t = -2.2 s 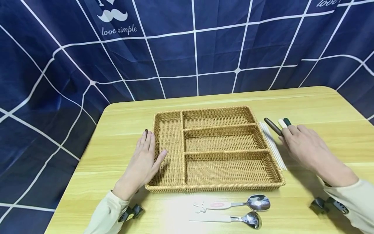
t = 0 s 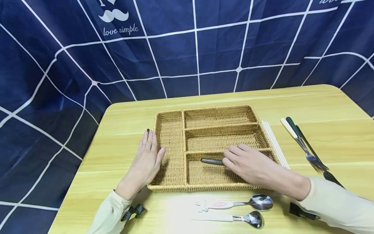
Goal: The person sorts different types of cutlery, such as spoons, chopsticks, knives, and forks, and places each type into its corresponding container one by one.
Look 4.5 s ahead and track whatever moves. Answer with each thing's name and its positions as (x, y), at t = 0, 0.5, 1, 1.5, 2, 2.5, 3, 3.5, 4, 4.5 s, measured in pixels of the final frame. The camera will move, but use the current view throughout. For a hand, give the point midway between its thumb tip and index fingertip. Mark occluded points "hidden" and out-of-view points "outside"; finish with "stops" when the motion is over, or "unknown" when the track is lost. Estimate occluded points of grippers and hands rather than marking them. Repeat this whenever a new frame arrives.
right hand: (237, 163) (231, 164) (231, 164) (248, 136) (303, 117) (308, 114) (301, 126) (299, 131) (299, 132) (293, 129)

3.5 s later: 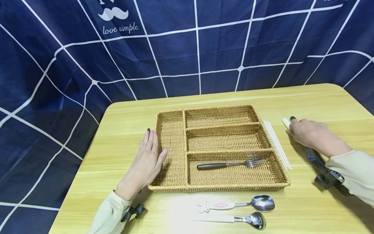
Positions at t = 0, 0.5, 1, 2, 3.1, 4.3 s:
white-handled fork: (300, 140) (300, 141) (299, 138) (272, 143) (236, 172) (233, 171)
right hand: (302, 131) (301, 132) (295, 129) (270, 139) (227, 176) (305, 121)

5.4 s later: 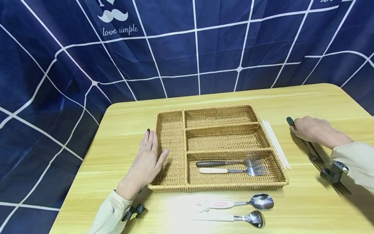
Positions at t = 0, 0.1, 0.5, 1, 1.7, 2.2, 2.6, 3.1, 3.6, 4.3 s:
green-handled fork: hidden hidden (302, 138) (292, 133) (275, 139) (261, 149) (245, 159) (236, 171) (233, 176) (231, 179)

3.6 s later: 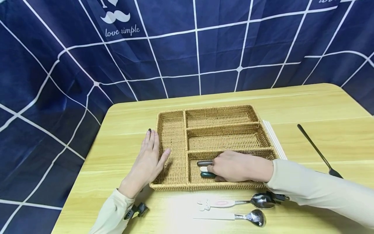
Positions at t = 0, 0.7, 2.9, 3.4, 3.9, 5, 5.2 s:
long all-metal fork: (324, 159) (324, 159) hidden (320, 147) (306, 141) (271, 141) (265, 145)

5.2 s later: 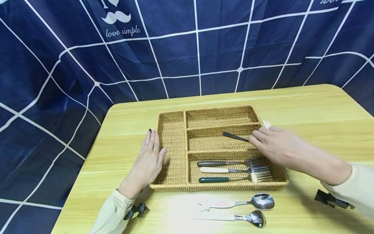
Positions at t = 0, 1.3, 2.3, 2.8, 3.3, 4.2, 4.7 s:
long all-metal fork: (265, 146) (233, 169) (233, 173) stops
white chopstick: hidden hidden hidden (279, 142) (280, 143) (288, 137) (282, 113)
right hand: (265, 143) (230, 169) (252, 148) (295, 131) (288, 140) (299, 138) (295, 119)

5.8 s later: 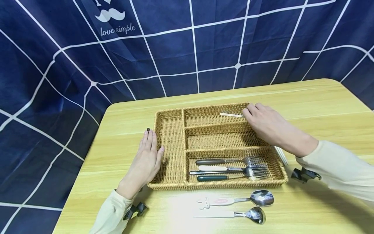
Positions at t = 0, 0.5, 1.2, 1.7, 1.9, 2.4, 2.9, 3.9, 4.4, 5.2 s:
white chopstick: (247, 117) (241, 119) (234, 133) (225, 135) stops
white chopstick: hidden hidden hidden hidden hidden hidden hidden (277, 140) (282, 138) (289, 129)
right hand: (258, 117) (251, 119) (241, 131) (232, 134) (232, 135) (231, 132) (245, 119) (281, 131) (286, 135) (295, 131)

